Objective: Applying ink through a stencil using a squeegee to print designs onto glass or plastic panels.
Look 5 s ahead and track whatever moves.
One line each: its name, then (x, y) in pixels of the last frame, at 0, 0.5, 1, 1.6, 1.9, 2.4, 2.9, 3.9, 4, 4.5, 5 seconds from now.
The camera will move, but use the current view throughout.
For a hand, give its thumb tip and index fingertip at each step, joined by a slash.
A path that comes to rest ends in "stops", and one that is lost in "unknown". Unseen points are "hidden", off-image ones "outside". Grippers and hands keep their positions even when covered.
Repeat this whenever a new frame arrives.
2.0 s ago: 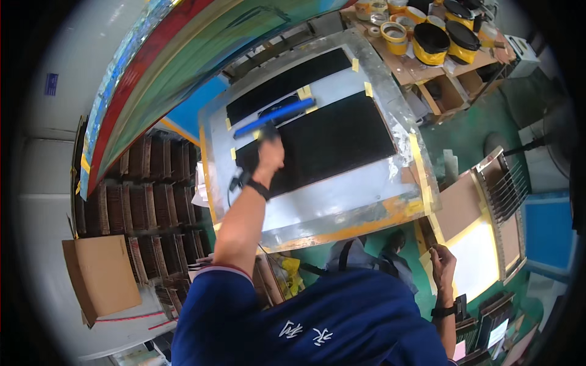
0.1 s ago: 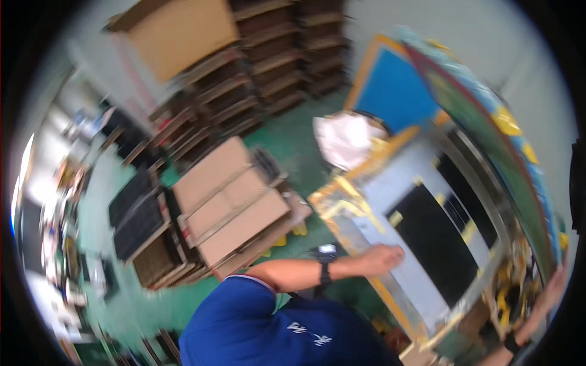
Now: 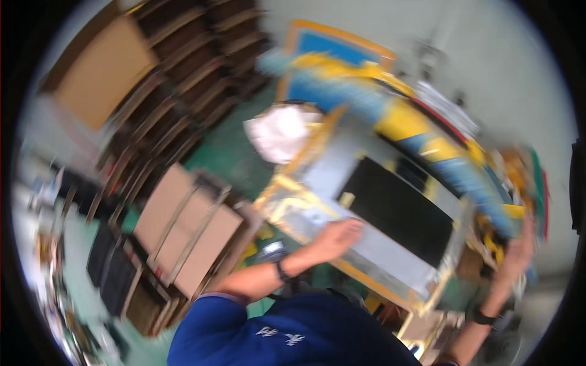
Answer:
yellow-taped printing screen frame: (412, 137) (373, 178) (371, 182) (379, 185) (381, 184) (381, 184) (381, 184) (381, 184) (373, 178) (384, 174) (439, 90)
metal squeegee with red blade: (446, 112) (446, 112) (434, 123) (421, 195) (407, 202) (403, 196) (415, 161) (432, 112) (433, 107) (444, 107) (444, 107)
left hand: (357, 235)/(359, 228) (329, 231)/(326, 236) (327, 234)/(322, 241) (334, 233)/(329, 231) (364, 185)/(373, 182) (360, 173)/(370, 171) (380, 140)/(385, 142) (312, 203)/(314, 195) (298, 223)/(299, 219) (291, 215)/(297, 212) (366, 170)/(368, 166)
right hand: (514, 240)/(525, 222) (451, 183)/(463, 169) (441, 141)/(440, 132) (417, 211)/(415, 201) (421, 228)/(419, 222) (419, 227)/(420, 221) (437, 192)/(434, 188) (445, 123)/(450, 113) (446, 122)/(452, 112) (450, 247)/(465, 225) (547, 191)/(558, 169)

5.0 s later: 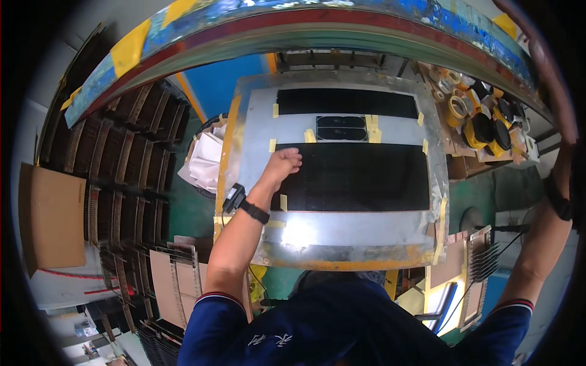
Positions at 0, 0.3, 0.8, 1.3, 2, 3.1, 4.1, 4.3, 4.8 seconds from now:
small black glass panel: (342, 128) (342, 128) (329, 150) (311, 180) (241, 288) (185, 264) hidden hidden hidden
left hand: (297, 161)/(299, 153) (309, 135)/(306, 130) (309, 125)/(311, 123) (266, 193)/(268, 176) (214, 312)/(210, 297) (174, 275)/(166, 262) (247, 291)/(250, 283) (281, 292)/(285, 284) (340, 300)/(342, 293)
right hand: (529, 90)/(527, 46) (522, 174)/(532, 137) (383, 128)/(379, 127) (355, 176)/(351, 178) (273, 271)/(272, 270) (213, 279)/(206, 264) (415, 286)/(413, 282) (475, 268)/(472, 270) (487, 246)/(488, 249)

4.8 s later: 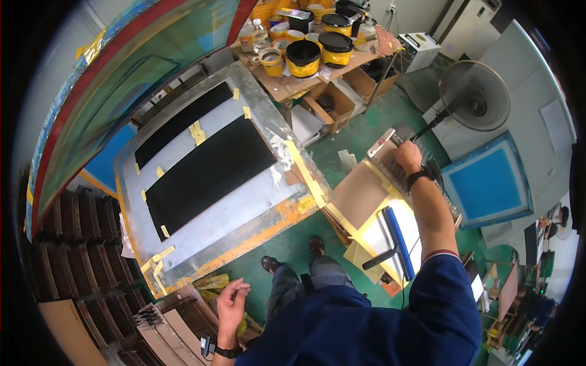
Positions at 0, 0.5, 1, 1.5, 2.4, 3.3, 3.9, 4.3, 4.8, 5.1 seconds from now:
blue hand roller: (397, 242) (397, 242) (397, 242) (397, 242) (397, 242) (397, 242) (397, 242) (408, 246) (406, 255) (422, 235)
small black glass panel: hidden (249, 210) (187, 237) (184, 200) hidden (177, 149) stops
left hand: (242, 289)/(242, 281) (224, 242)/(232, 236) (180, 250)/(187, 243) (176, 216)/(183, 212) (173, 184)/(174, 181) (172, 208)/(168, 193) (328, 279)/(334, 268) (387, 259)/(383, 247) (374, 268)/(368, 257) (396, 248)/(387, 242)
right hand: (397, 149)/(404, 151) (283, 220)/(289, 215) (223, 244)/(181, 210) (206, 196)/(181, 175) (201, 146)/(186, 132) (210, 181)/(202, 168) (374, 277)/(376, 271) (422, 262)/(421, 263) (416, 264)/(413, 269) (421, 263)/(415, 264)

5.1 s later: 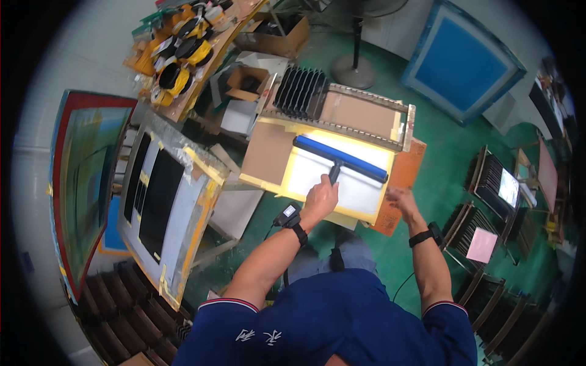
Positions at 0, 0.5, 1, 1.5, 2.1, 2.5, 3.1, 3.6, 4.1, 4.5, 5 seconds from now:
blue hand roller: (340, 159) (229, 214) (138, 206) (138, 205) (134, 193) (182, 189) (334, 170) (320, 167) stops
yellow-taped printing screen frame: (88, 183) (88, 183) (88, 183) (88, 183) (88, 183) (88, 183) (88, 183) (87, 187) (130, 216) (169, 206) (169, 214)
metal squeegee with red blade: hidden hidden hidden hidden hidden hidden hidden hidden (92, 195) (92, 195) (112, 185)
left hand: (338, 184)/(326, 182) (235, 249)/(227, 243) (140, 211)/(148, 219) (141, 209)/(147, 218) (142, 203)/(147, 212) (185, 223)/(185, 220) (322, 201)/(320, 195) (196, 247)/(195, 240) (154, 273)/(151, 269) (178, 270)/(184, 270) (180, 269)/(188, 271)
right hand: (391, 188)/(386, 191) (393, 169)/(394, 177) (275, 195)/(282, 192) (269, 195)/(276, 195) (260, 199)/(268, 198) (314, 196)/(320, 198) (401, 197)/(402, 194) (60, 155)/(47, 156) (95, 211)/(93, 185) (132, 161)/(126, 152) (128, 151)/(124, 153)

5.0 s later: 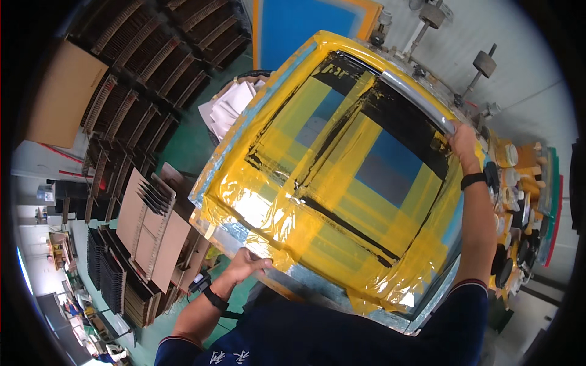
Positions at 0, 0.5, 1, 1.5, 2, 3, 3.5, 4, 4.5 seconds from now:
yellow-taped printing screen frame: (339, 174) (345, 180) (355, 186) (355, 186) (355, 186) (333, 184) (312, 204) (467, 331) (163, 248)
metal squeegee with red blade: (418, 103) (365, 202) (339, 242) (352, 224) (386, 166) (432, 101) (438, 86) stops
small black glass panel: (386, 176) (386, 176) (386, 176) (386, 176) (386, 176) (386, 176) (386, 176) (386, 176) (341, 202)
left hand: (270, 260)/(268, 264) (276, 256)/(275, 259) (293, 207)/(310, 203) (305, 189)/(318, 187) (343, 135)/(348, 136) (257, 268)/(261, 257) (255, 265)/(265, 258) (322, 186)/(325, 169) (353, 156)/(351, 148)
right hand: (450, 136)/(448, 123) (406, 233)/(406, 221) (388, 266)/(386, 257) (389, 258)/(389, 246) (425, 206)/(421, 192) (456, 146)/(461, 132) (399, 333)/(425, 315) unknown

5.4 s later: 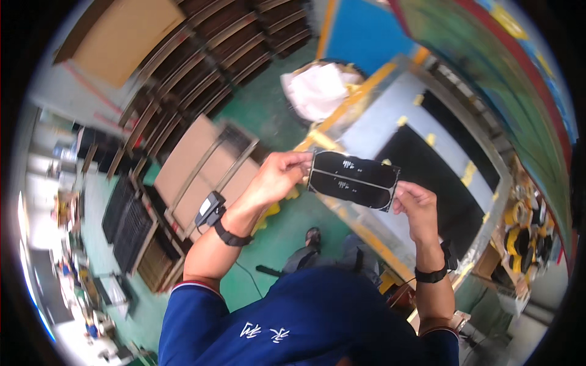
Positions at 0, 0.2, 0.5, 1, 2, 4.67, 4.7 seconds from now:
small black glass panel: (353, 179) (295, 195) (258, 208) (220, 162) hidden hidden hidden
left hand: (308, 169)/(316, 160) (249, 195)/(262, 182) (221, 216)/(233, 202) (198, 165)/(201, 153) (185, 158)/(186, 152) (405, 191)/(408, 189) (405, 190)/(408, 188)
right hand: (398, 190)/(392, 186) (345, 198)/(341, 194) (298, 204)/(296, 201) (247, 185)/(246, 170) (249, 208)/(250, 203) (432, 236)/(456, 204) (433, 236)/(458, 205)

